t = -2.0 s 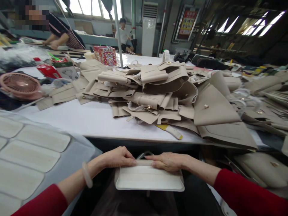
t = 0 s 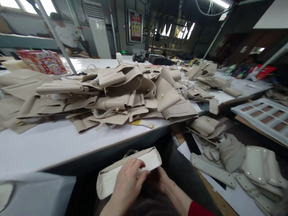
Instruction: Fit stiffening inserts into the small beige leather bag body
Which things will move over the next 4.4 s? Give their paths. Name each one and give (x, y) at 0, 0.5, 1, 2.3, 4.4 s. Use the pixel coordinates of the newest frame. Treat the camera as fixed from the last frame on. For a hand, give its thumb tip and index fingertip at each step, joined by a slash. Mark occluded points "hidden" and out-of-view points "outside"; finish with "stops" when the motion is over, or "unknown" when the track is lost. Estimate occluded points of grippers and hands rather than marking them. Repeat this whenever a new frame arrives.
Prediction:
left hand: (146, 170)/(143, 170) (148, 166)/(146, 173) (149, 167)/(147, 172) (126, 183)/(126, 188) (81, 185)/(90, 179)

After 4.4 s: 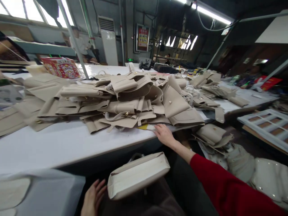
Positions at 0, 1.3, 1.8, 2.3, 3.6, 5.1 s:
small beige leather bag body: (138, 176) hidden hidden (141, 173) stops
yellow forked tool with taped handle: (149, 128) hidden hidden hidden (182, 188) (160, 184)

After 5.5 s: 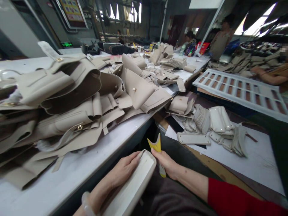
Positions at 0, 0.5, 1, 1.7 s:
small beige leather bag body: (131, 186) (137, 179) (135, 183) (136, 180)
yellow forked tool with taped handle: (158, 154) (148, 151) (139, 149) (150, 143)
left hand: (141, 156)/(144, 152) (142, 154)/(146, 154) (144, 153)/(148, 159) (142, 152)/(137, 144)

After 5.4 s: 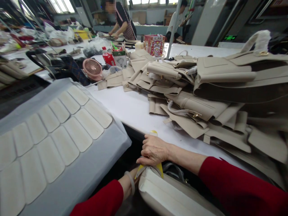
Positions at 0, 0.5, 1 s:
yellow forked tool with taped handle: (152, 158) (152, 162) (155, 171)
right hand: (137, 163)/(148, 158) (137, 164)/(149, 160) (141, 166)/(152, 166)

